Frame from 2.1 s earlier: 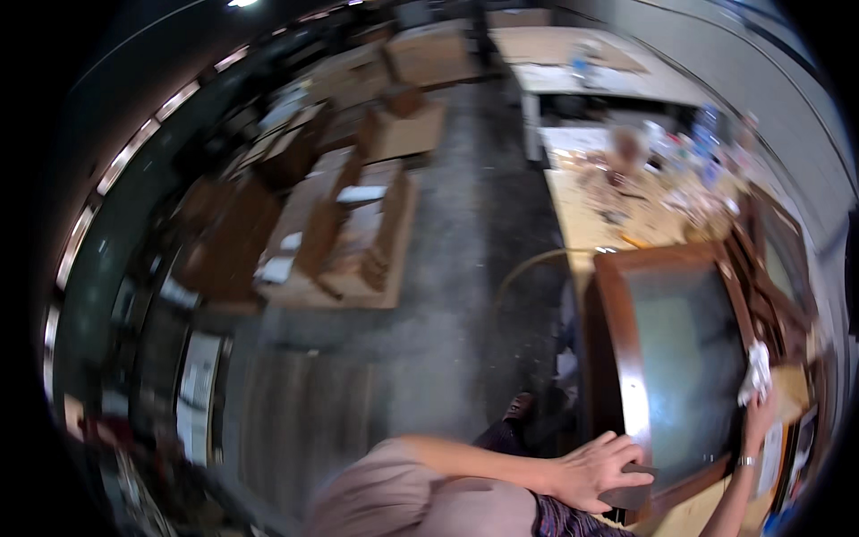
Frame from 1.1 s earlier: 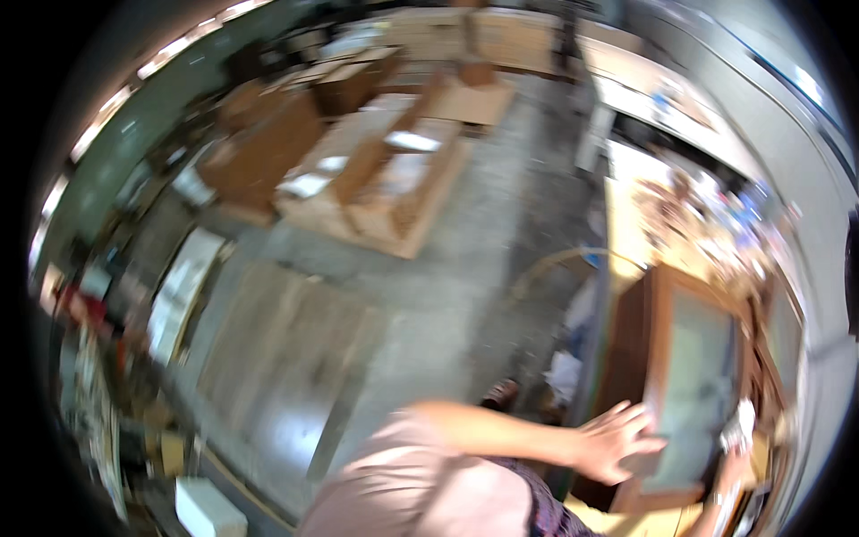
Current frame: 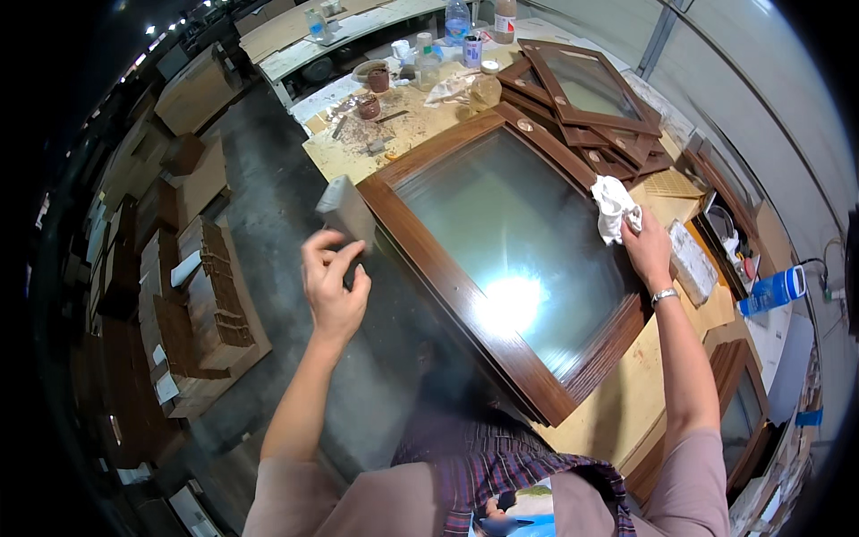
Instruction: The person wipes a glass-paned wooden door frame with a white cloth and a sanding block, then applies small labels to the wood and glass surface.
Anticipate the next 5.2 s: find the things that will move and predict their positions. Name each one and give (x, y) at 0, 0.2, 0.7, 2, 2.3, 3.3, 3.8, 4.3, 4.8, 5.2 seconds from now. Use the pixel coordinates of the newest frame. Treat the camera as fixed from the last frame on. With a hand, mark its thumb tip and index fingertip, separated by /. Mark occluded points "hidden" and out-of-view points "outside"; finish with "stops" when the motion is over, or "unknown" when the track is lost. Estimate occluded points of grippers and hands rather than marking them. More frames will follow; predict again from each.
dark flat sanding pad: (345, 211) (383, 178) (415, 211) (346, 188) (346, 160) stops
white cloth: (615, 208) (615, 206) (610, 204) (614, 208) (630, 225) (640, 236) (638, 234) (646, 250) (651, 258) (645, 248)
small grey and brown block: hidden hidden hidden (376, 144) (376, 144) (353, 132) (345, 115) (355, 100) (354, 102) (347, 102)
left hand: (367, 260)/(357, 237) (390, 212)/(383, 204) (418, 222)/(397, 181) (361, 203)/(341, 171) (354, 172)/(341, 148) (347, 131)/(357, 128) (338, 116)/(340, 116) (354, 108)/(350, 109) (351, 113)/(348, 106) (344, 112)/(343, 105)
right hand: (623, 222)/(636, 219) (621, 219)/(635, 216) (617, 216)/(633, 216) (623, 222)/(638, 222) (640, 243)/(655, 223) (645, 253)/(659, 240) (645, 249)/(657, 237) (654, 261)/(662, 248) (658, 266)/(667, 256) (654, 260)/(663, 247)

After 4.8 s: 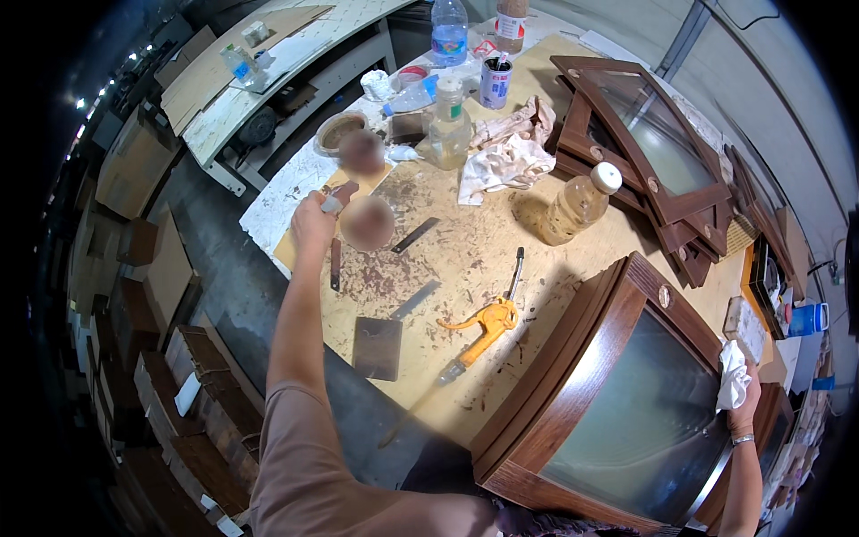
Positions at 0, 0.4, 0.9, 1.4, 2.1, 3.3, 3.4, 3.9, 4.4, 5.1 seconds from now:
white cloth: (733, 376) (732, 372) (730, 372) (726, 355) (719, 345) (713, 340) (712, 338) (714, 386) (696, 508) (629, 522)
small grey and brown block: (331, 203) (323, 208) (315, 240) (474, 506) (522, 529) (644, 536) outside outside (709, 515) (728, 390)
left hand: (330, 213)/(321, 202) (319, 216)/(313, 205) (305, 245)/(314, 245) (464, 507)/(452, 493) (514, 511)/(502, 510) outside outside outside (675, 527)/(680, 512) (610, 528)/(622, 515)
right hand: (734, 372)/(740, 357) (733, 372)/(740, 353) (730, 373)/(737, 360) (726, 365)/(738, 347) (720, 355)/(730, 339) (717, 350)/(726, 336) (716, 350)/(725, 336) (709, 397)/(720, 384) (704, 517)/(711, 491) (720, 398)/(723, 382)

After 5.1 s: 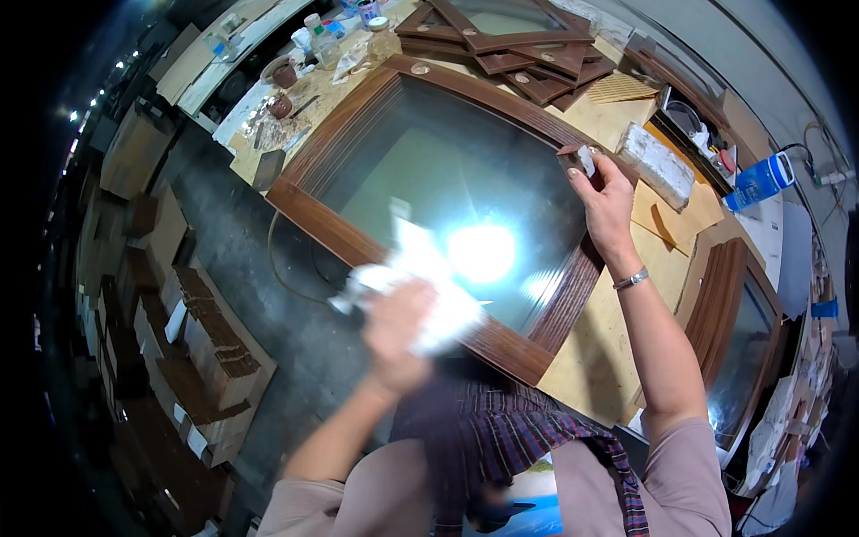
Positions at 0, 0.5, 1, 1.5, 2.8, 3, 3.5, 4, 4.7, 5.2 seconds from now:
white cloth: (419, 285) (503, 343) (353, 266) (240, 193) (278, 191) (370, 259) (528, 393) (459, 326) (273, 166) (307, 130)
small grey and brown block: (578, 160) (571, 155) (574, 155) (577, 161) (584, 161) (588, 163) (579, 158) (577, 158) (583, 158) (291, 126)
left hand: (421, 317)/(427, 292) (496, 380)/(506, 369) (392, 296)/(381, 288) (233, 206)/(232, 186) (277, 207)/(270, 195) (349, 268)/(348, 247) (529, 418)/(535, 413) (449, 351)/(467, 338) (267, 173)/(271, 158) (293, 142)/(302, 113)
right hand: (570, 172)/(576, 160) (564, 169)/(572, 158) (568, 171)/(575, 164) (571, 176)/(572, 162) (579, 181)/(575, 166) (582, 180)/(579, 165) (571, 171)/(576, 165) (572, 171)/(572, 162) (584, 171)/(582, 157) (293, 150)/(308, 124)

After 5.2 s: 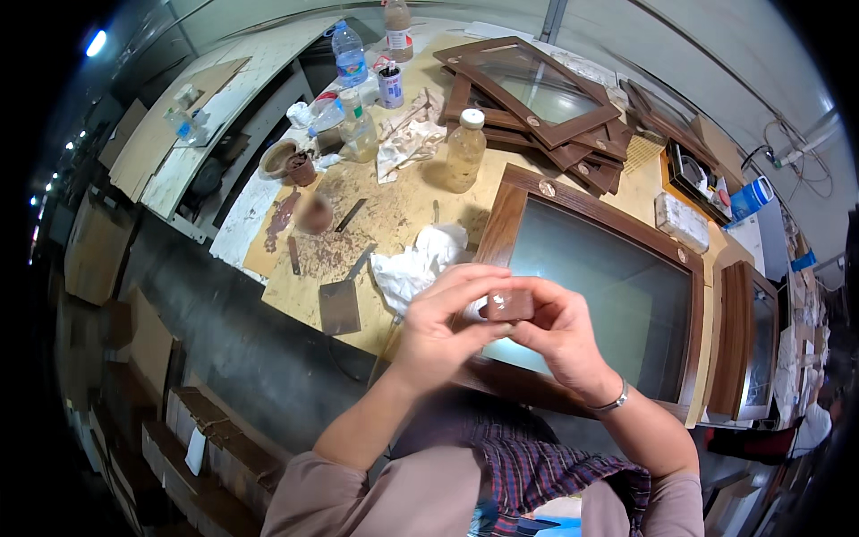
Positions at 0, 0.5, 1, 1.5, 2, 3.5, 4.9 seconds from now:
small grey and brown block: (509, 305) (430, 264) (379, 238) stops
yellow label sheet: (700, 278) (700, 278) (700, 278) (674, 257) (697, 261) (699, 403) (713, 435)
left hand: (501, 320)/(499, 278) (353, 241)/(343, 215) (481, 297)/(488, 277) (487, 358)/(492, 347) (497, 349)/(504, 340) (696, 370)/(715, 365) (667, 391)/(669, 384)
right hand: (504, 329)/(499, 289) (675, 345)/(673, 338) (696, 308)/(694, 303) (664, 264)/(665, 269) (692, 269)/(694, 268) (713, 373)/(693, 381) (754, 425)/(741, 419)

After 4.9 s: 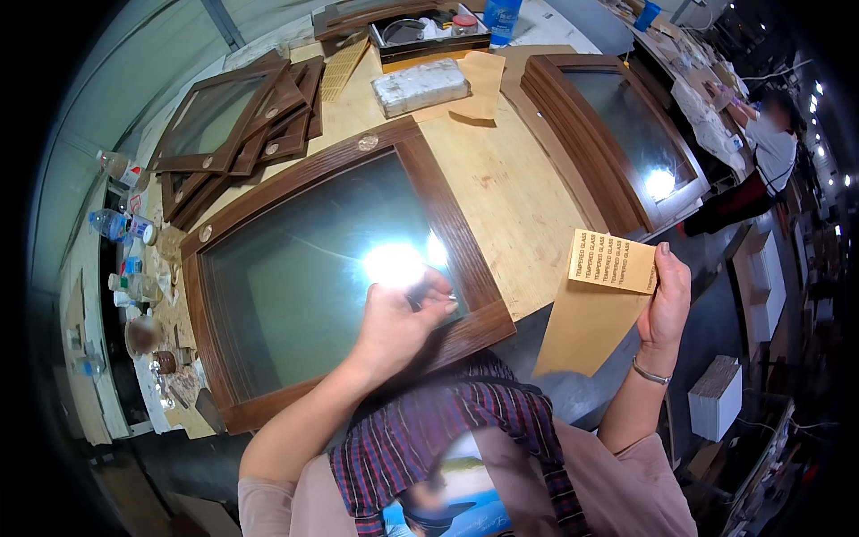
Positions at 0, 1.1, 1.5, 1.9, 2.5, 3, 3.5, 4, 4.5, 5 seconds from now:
yellow label sheet: (600, 295) (559, 202) (480, 146) (465, 152) stops
glass-paned wooden door frame: (329, 275) (329, 275) (329, 275) (329, 275) (368, 275) (411, 255) (523, 185) (453, 218) (330, 279) (331, 274)
left hand: (450, 303)/(445, 294) (448, 334)/(453, 299) (447, 342)/(455, 319) (409, 344)/(412, 326) (327, 433)/(338, 419) (340, 430)/(348, 417) (486, 333)/(479, 324) (446, 383)/(441, 375) (324, 440)/(316, 424) (303, 424)/(300, 413)
right hand: (664, 242)/(634, 246) (585, 137)/(572, 151) (485, 80)/(481, 91) (427, 173)/(442, 165) (487, 220)/(492, 207) (540, 225)/(545, 208) (646, 190)/(647, 177) (582, 168)/(581, 156) (437, 194)/(443, 187) (440, 199)/(464, 190)

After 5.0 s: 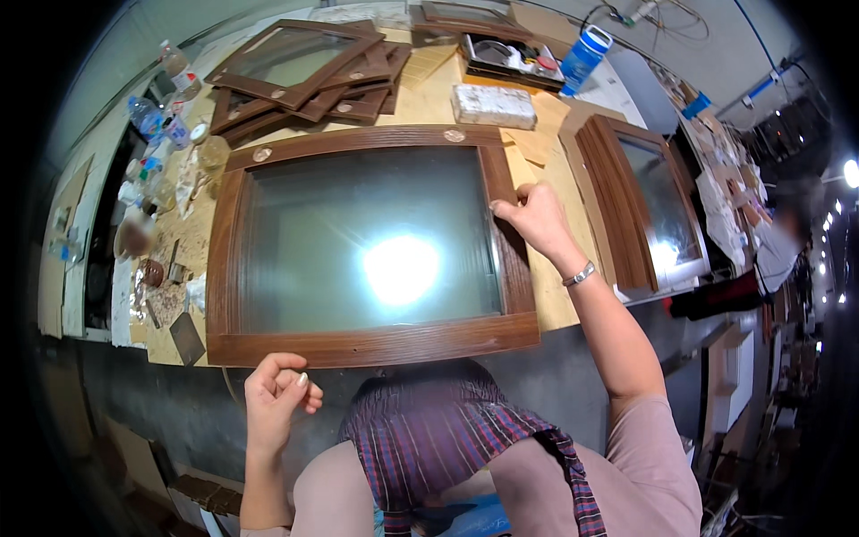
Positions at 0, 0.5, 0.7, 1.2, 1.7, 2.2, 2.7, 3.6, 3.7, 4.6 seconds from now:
left hand: (305, 375)/(304, 364) (475, 294)/(480, 280) (468, 295)/(473, 284) (474, 290)/(474, 283) (474, 288)/(473, 285) (470, 293)/(479, 283) (466, 287)/(474, 283) (466, 286)/(471, 281) (466, 288)/(472, 282) (486, 207)/(494, 204)
right hand: (499, 206)/(519, 207) (494, 218)/(507, 221) stops

